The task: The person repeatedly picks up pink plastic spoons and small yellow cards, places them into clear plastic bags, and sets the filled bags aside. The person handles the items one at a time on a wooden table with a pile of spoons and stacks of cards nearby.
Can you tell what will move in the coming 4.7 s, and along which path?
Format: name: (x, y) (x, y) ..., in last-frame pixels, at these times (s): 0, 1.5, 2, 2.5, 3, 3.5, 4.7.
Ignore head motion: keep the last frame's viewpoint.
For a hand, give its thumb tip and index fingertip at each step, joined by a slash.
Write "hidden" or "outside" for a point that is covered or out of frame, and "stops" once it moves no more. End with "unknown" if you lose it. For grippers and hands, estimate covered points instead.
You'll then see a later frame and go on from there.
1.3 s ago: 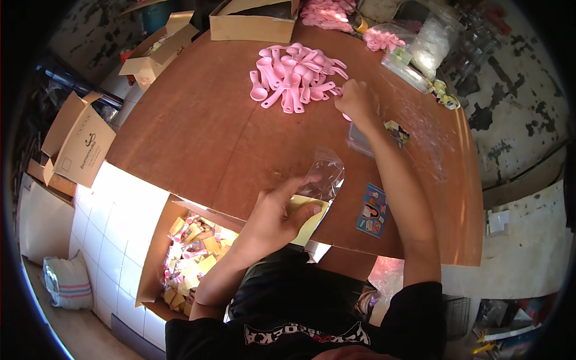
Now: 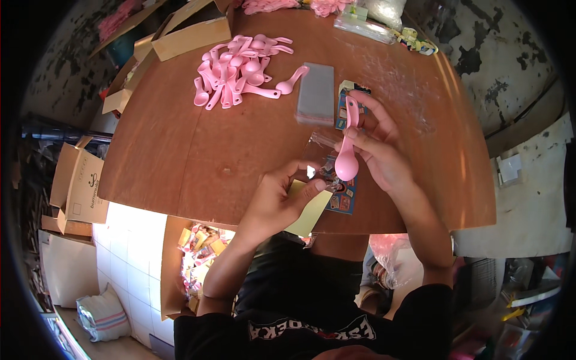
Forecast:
pink plastic spoon: (349, 139) (312, 136) (302, 150) (299, 120) (274, 175) hidden (334, 145)
clear plastic bag: (318, 175) (296, 173) (290, 174) (307, 120) (276, 173) (300, 187) (314, 146)
yellow-backed sticker card: (308, 209) (294, 194) (294, 195) (289, 138) (271, 201) hidden (313, 162)
left hand: (321, 182)/(320, 167) (308, 174)/(302, 136) (305, 169)/(298, 131) (304, 178)/(261, 114) (278, 143)/(282, 124) (296, 173)/(303, 148) (315, 176)/(280, 110)
right hand: (351, 132)/(353, 96) (316, 131)/(338, 88) (309, 135)/(315, 104) (335, 92)/(354, 36) (287, 127)/(285, 104) (328, 141)/(321, 137) (340, 139)/(340, 125)

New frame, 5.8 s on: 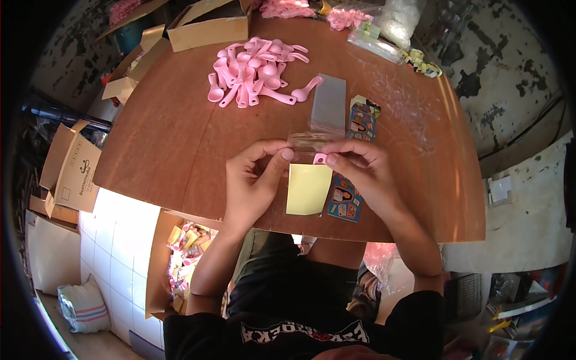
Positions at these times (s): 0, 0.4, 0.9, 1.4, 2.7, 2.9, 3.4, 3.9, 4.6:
clear plastic bag: (309, 173) (304, 185) (302, 188) (300, 189) (202, 252) (185, 262) hidden hidden hidden
yellow-backed sticker card: (308, 189) (304, 192) (302, 194) (300, 194) (201, 253) (185, 263) hidden hidden hidden
left hand: (288, 152)/(291, 146) (282, 157)/(288, 149) (276, 162)/(289, 157) (284, 169)/(288, 157) (197, 252)/(193, 240) (191, 259)/(177, 248) (174, 233)/(165, 226) (295, 153)/(300, 137) (299, 128)/(305, 117)
right hand: (331, 156)/(325, 150) (330, 162)/(324, 156) (332, 169)/(321, 167) (321, 184)/(319, 168) outside outside (341, 125)/(342, 123) (333, 123)/(336, 122) (334, 117)/(338, 120)

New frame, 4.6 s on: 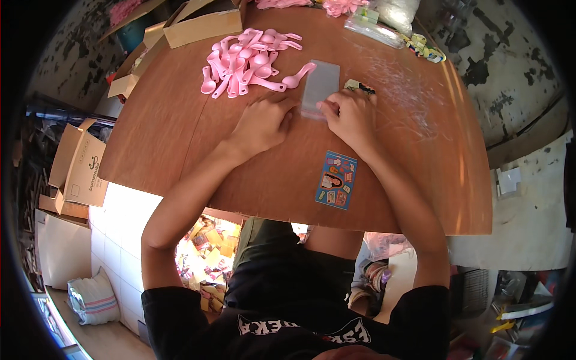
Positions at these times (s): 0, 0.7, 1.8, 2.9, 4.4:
clear plastic bag: (320, 90) (316, 101) (274, 153) (285, 172) (288, 147)
yellow-backed sticker card: (336, 180) (336, 180) (336, 179) (323, 114) (297, 182)
left hand: (289, 115)/(295, 104) (296, 116)/(306, 98) (283, 137)/(282, 118) (290, 176)/(300, 170) (275, 150)/(254, 132)
right hand: (327, 103)/(332, 106) (329, 103)/(333, 108) (339, 210)/(343, 185) (356, 109)/(352, 98) (322, 161)/(309, 159)

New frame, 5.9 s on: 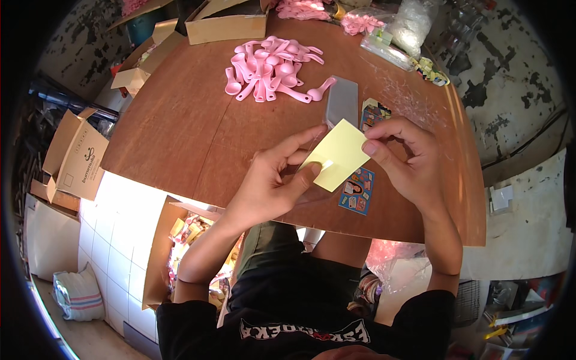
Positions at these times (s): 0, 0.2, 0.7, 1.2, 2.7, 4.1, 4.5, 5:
clear plastic bag: (315, 175) (325, 171) (322, 163) (325, 159) (292, 169) (317, 186) (320, 194) (347, 160)
yellow-backed sticker card: (337, 155) (322, 180) (318, 177) hidden (283, 200) (314, 213) (318, 224) (323, 179)
pink plastic spoon: (321, 89) (321, 89) (321, 89) (321, 89) (355, 107) (323, 161) (325, 178) (357, 155)
left hand: (315, 167)/(320, 128) (320, 171)/(323, 129) (319, 165)/(321, 142) (316, 168)/(325, 152) (294, 177)/(287, 145) (326, 191)/(323, 147) (334, 194)/(333, 149) (343, 181)/(296, 102)
right hand: (365, 148)/(366, 134) (350, 166)/(348, 156) (343, 168)/(336, 158) (329, 182)/(324, 169) (388, 103)/(379, 92) (340, 151)/(341, 127) (343, 170)/(344, 157) (378, 138)/(377, 125)

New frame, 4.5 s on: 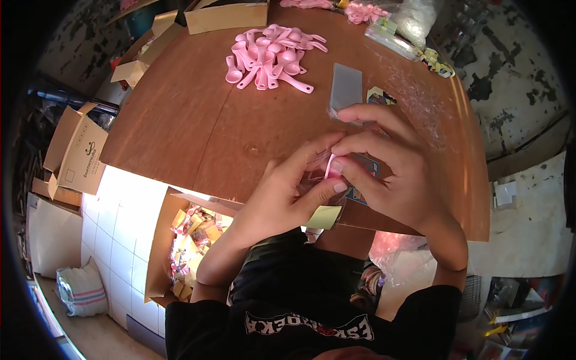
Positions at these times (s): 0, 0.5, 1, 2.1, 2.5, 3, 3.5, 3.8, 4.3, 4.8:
clear plastic bag: (324, 184) (353, 149) (345, 155) (350, 182) (315, 165) (327, 162) (325, 140) (327, 146) (348, 136) (327, 144)
yellow-backed sticker card: (322, 216) (328, 169) (331, 180) (321, 219) (304, 191) (307, 182) (319, 158) (315, 168) (338, 161) (325, 168)
pink plastic spoon: (330, 167) (365, 143) (350, 161) (341, 201) (319, 174) (326, 169) (333, 141) (329, 149) (349, 142) (339, 150)
left hand: (339, 185)/(338, 138) (349, 171)/(299, 86) (339, 140)/(337, 108) (322, 171)/(331, 161) (292, 145)/(289, 127) (312, 142)/(311, 130) (317, 119)/(317, 109) (312, 122)/(311, 113) (336, 128)/(333, 113) (339, 172)/(334, 123)
right hand: (349, 159)/(350, 146) (386, 127)/(385, 112) (370, 135)/(368, 120) (412, 139)/(417, 135) (432, 113)/(431, 107) (466, 94)/(456, 84) (447, 98)/(439, 83) (431, 108)/(432, 99) (369, 128)/(362, 113) (348, 127)/(347, 119)

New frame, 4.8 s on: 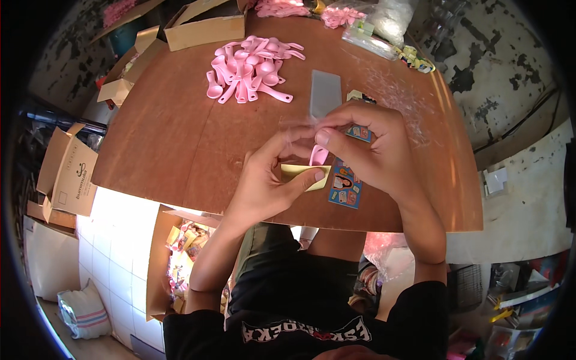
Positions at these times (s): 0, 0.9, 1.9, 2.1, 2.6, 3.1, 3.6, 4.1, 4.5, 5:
clear plastic bag: (306, 151) (295, 159) (292, 171) (292, 172) (234, 219) (200, 248) hidden hidden hidden hidden
yellow-backed sticker card: (306, 175) (293, 179) (289, 183) (289, 183) (232, 226) (199, 251) hidden hidden hidden hidden
pink plastic spoon: (318, 157) (304, 150) (301, 155) (300, 155) hidden hidden hidden hidden hidden hidden
yellow-backed sticker card: (346, 184) (346, 184) (346, 184) (346, 184) (346, 184) (346, 184) (346, 184) (346, 184) (346, 184) (341, 209)
clear plastic bag: hidden hidden hidden hidden hidden (323, 98) (323, 100) (341, 98) (337, 146) (268, 141)
left hand: (321, 178)/(313, 130) (278, 143)/(280, 135) (266, 153)/(280, 145) (271, 155)/(278, 145) (275, 165)/(272, 135) (206, 262)/(200, 234) (288, 225)/(298, 199) (315, 138)/(322, 114) (311, 158)/(316, 143) (261, 158)/(257, 145)
right hand: (324, 134)/(323, 125) (317, 142)/(313, 136) (322, 153)/(311, 149) (322, 158)/(312, 152) (310, 169)/(307, 149) (349, 147)/(346, 137) (329, 113)/(330, 113) (345, 100)/(347, 100) (341, 145)/(338, 140) (343, 240)/(341, 215)

